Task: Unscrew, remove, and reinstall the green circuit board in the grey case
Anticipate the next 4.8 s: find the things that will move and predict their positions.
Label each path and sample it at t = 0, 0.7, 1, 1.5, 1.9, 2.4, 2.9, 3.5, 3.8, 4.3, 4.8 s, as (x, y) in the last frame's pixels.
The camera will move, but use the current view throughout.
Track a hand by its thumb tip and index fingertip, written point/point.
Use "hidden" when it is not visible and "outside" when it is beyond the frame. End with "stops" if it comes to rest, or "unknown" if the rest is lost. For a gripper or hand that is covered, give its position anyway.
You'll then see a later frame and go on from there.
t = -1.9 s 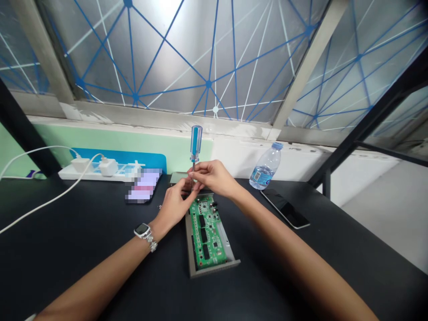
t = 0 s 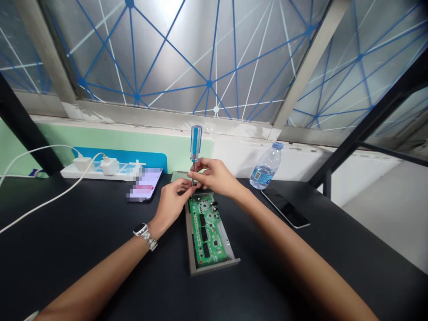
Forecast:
right hand: (189, 175)/(193, 174) (190, 174)/(194, 175) (188, 173)/(198, 175) (193, 178)/(187, 170) (190, 175)/(196, 175) (195, 161)/(193, 158) (192, 159)/(199, 159) (191, 163)/(194, 160) (193, 164)/(200, 161) (195, 161)/(203, 160) (191, 161)/(199, 158)

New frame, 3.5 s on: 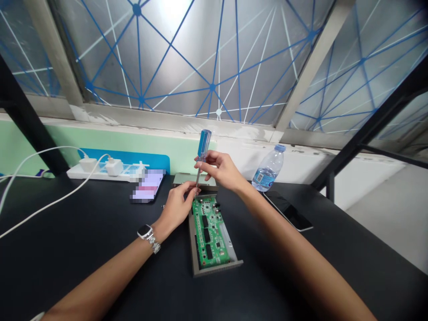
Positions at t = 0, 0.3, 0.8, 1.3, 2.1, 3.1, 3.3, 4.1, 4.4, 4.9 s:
blue-handled screwdriver: (201, 160) (200, 160) (200, 159) (197, 159) (200, 161) (202, 161) (203, 161) (212, 157) (228, 152) (229, 153)
left hand: (198, 189)/(201, 188) (197, 188)/(201, 187) (198, 195)/(201, 187) (196, 192)/(199, 192) (196, 193)/(200, 194) (182, 200)/(182, 201) (169, 205)/(169, 206) (180, 196)/(181, 199) (192, 188)/(191, 189) (191, 190)/(192, 191)
right hand: (195, 165)/(197, 162) (197, 166)/(203, 163) (198, 163)/(207, 162) (195, 163)/(202, 160) (200, 166)/(204, 161) (198, 165)/(207, 160) (196, 168)/(203, 164) (206, 160)/(211, 160) (221, 150)/(225, 152) (222, 149)/(226, 152)

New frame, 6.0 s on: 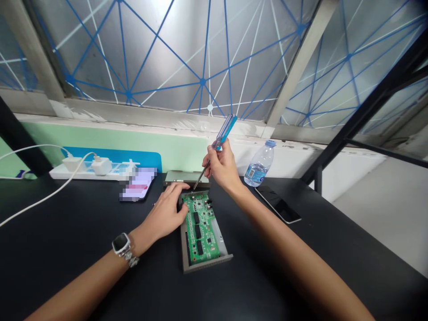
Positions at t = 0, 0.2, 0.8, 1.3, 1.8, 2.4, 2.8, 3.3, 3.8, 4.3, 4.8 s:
blue-handled screwdriver: (215, 149) (211, 150) (204, 156) (201, 157) (198, 156) stops
grey case with green circuit board: (202, 228) (201, 229) (194, 232) stops
left hand: (184, 201)/(191, 189) (181, 207)/(189, 194) (176, 206)/(187, 194) (177, 206)/(188, 195) (196, 187)/(196, 185) (202, 182)/(200, 184) (201, 182)/(203, 188) (201, 183)/(204, 187) (200, 182)/(193, 182) (199, 180)/(198, 184) (201, 183)/(193, 182)
right hand: (208, 147)/(212, 148) (204, 152)/(208, 152) (197, 159)/(202, 159) (194, 161)/(198, 160) (192, 162)/(195, 160) (191, 163)/(195, 160) (190, 169)/(192, 167) (194, 171)/(188, 170) (190, 170)/(195, 174) (191, 171)/(189, 166) (192, 170)/(196, 171)

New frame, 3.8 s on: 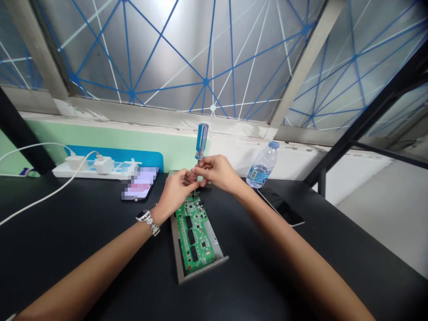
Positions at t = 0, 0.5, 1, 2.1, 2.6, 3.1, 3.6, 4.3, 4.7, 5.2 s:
left hand: (202, 182)/(194, 183) (201, 180)/(200, 185) (203, 184)/(195, 182) (201, 182)/(204, 185) (201, 183)/(200, 181) (199, 182)/(202, 180) (200, 182)/(202, 184) (197, 182)/(202, 182) (197, 183)/(201, 182) (173, 224)/(188, 219)
right hand: (192, 170)/(197, 174) (194, 171)/(191, 167) (194, 170)/(198, 172) (193, 165)/(198, 165) (195, 161)/(202, 160) (192, 159)/(205, 157) (197, 162)/(203, 158) (198, 161)/(206, 157) (195, 160)/(206, 158) (199, 159)/(210, 154)

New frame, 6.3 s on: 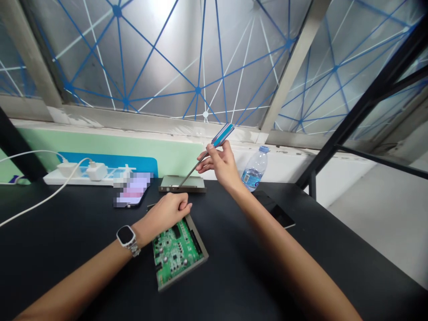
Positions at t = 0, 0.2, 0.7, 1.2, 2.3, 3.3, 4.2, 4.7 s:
blue-handled screwdriver: (210, 150) (208, 152) (214, 150) (206, 156) (201, 160) (198, 158) (200, 152) (196, 157)
grey case with green circuit board: (175, 244) (181, 232) (183, 228) (183, 228) (183, 228) (183, 228) (182, 228) (192, 232)
left hand: (189, 206)/(180, 210) (195, 204)/(183, 209) (161, 199)/(159, 201) (157, 199)/(158, 199) (176, 206)/(176, 207) (177, 205)/(176, 207) (178, 195)/(180, 193) (178, 196)/(182, 198)
right hand: (209, 143)/(214, 147) (206, 144)/(212, 148) (212, 142)/(219, 147) (203, 150)/(210, 153) (199, 154)/(204, 157) (193, 156)/(201, 159) (193, 157)/(191, 166) (189, 162)/(188, 171)

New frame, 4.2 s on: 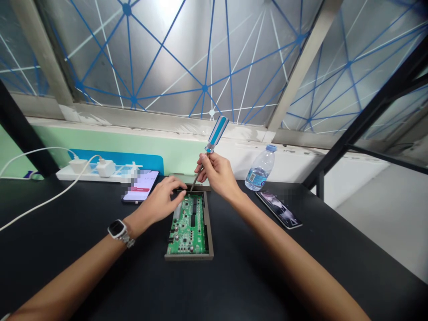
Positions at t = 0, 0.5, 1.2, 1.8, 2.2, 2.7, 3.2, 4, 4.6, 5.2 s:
blue-handled screwdriver: (208, 151) (204, 155) (196, 160) (193, 160) stops
grey case with green circuit board: (189, 225) (199, 229) (207, 234) stops
left hand: (185, 192)/(187, 191) (185, 193)/(188, 196) (186, 198)/(191, 199) (186, 198)/(190, 199) (192, 195)/(193, 190) (192, 191)/(196, 192) (191, 192)/(197, 191) (192, 190)/(194, 191) (195, 190)/(192, 189) (193, 190)/(194, 195)
right hand: (201, 155)/(198, 165) (197, 160)/(195, 169) (190, 167)/(190, 177) (187, 169)/(188, 179) (184, 173)/(187, 183) (182, 176)/(186, 186) (188, 175)/(184, 175) (184, 178)/(187, 174) (186, 180)/(193, 179) (186, 177)/(185, 177)

